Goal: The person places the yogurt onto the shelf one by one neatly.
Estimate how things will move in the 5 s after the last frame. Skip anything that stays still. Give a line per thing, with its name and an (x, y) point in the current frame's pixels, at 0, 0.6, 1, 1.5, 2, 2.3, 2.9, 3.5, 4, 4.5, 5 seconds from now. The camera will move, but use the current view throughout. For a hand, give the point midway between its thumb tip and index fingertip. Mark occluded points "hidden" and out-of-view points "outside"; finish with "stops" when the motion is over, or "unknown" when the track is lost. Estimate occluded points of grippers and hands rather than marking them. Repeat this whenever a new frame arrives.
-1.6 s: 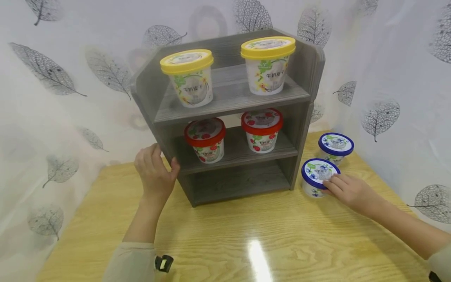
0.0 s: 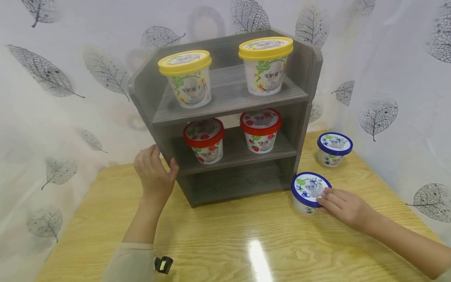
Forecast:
blue-lidded yogurt cup: (310, 193) (303, 197) (297, 200) (294, 201) (281, 202) (270, 200) (253, 193) (243, 189) (234, 188) (227, 186) (218, 186)
right hand: (320, 206) (313, 212) (308, 216) (302, 218) (288, 218) (278, 216) (261, 207) (248, 200) (239, 196) (228, 193) (217, 194)

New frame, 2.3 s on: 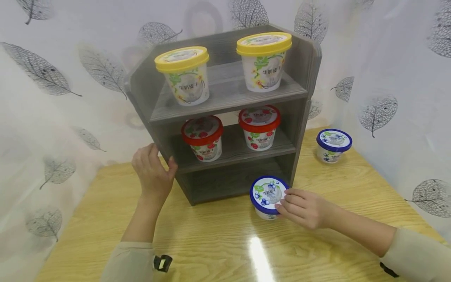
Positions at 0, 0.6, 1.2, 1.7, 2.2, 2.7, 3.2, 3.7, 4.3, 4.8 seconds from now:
blue-lidded yogurt cup: (269, 197) (252, 190) (243, 187) (233, 186) (226, 184) (217, 183) (214, 182) stops
right hand: (278, 213) (260, 205) (248, 197) (238, 194) (228, 191) (216, 192) (211, 189) (209, 187) (218, 184) (228, 183)

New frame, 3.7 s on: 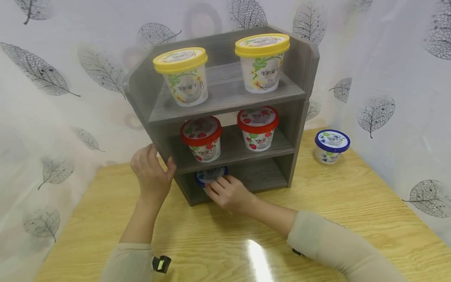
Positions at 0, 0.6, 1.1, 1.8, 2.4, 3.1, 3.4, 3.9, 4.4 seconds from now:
right hand: (208, 188) (217, 184) (226, 184) (237, 185) (246, 185) (261, 187) (270, 187) (282, 184) (294, 175)

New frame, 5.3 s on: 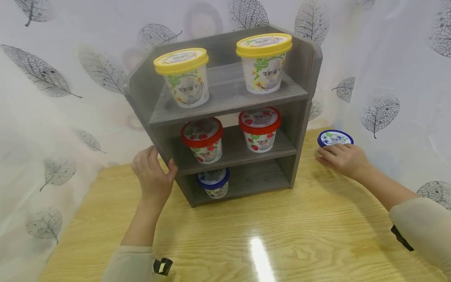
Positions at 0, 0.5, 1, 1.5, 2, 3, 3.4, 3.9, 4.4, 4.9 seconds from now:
blue-lidded yogurt cup: (334, 145) (334, 146) (333, 146) (333, 147) (333, 148) (333, 155) (333, 157) (333, 160) (333, 164) (332, 168)
right hand: (318, 155) (323, 150) (325, 149) (326, 148) (327, 151) (328, 157) (328, 160) (328, 163) (328, 167) (328, 172)

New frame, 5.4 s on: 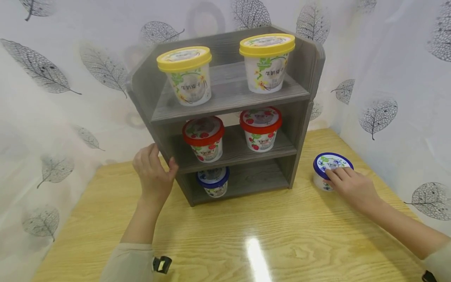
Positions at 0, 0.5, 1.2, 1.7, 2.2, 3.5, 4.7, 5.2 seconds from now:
blue-lidded yogurt cup: (331, 172) (327, 177) (323, 182) (317, 186) (312, 189) (289, 199) (277, 200) (273, 190)
right hand: (326, 177) (322, 184) (318, 189) (314, 194) (309, 198) (293, 211) (280, 213) (277, 204)

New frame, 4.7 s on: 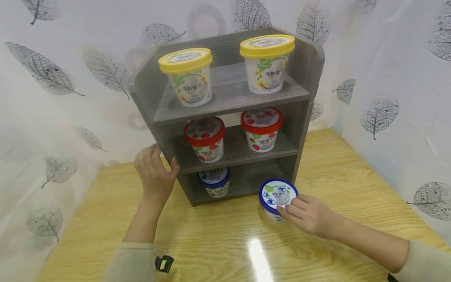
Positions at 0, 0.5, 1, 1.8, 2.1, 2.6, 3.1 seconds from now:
blue-lidded yogurt cup: (278, 200) (274, 190) (269, 188) (263, 180) (261, 179) (260, 175) (258, 174)
right hand: (281, 213) (278, 204) (272, 197) (266, 188) (266, 185) (264, 180) (263, 177)

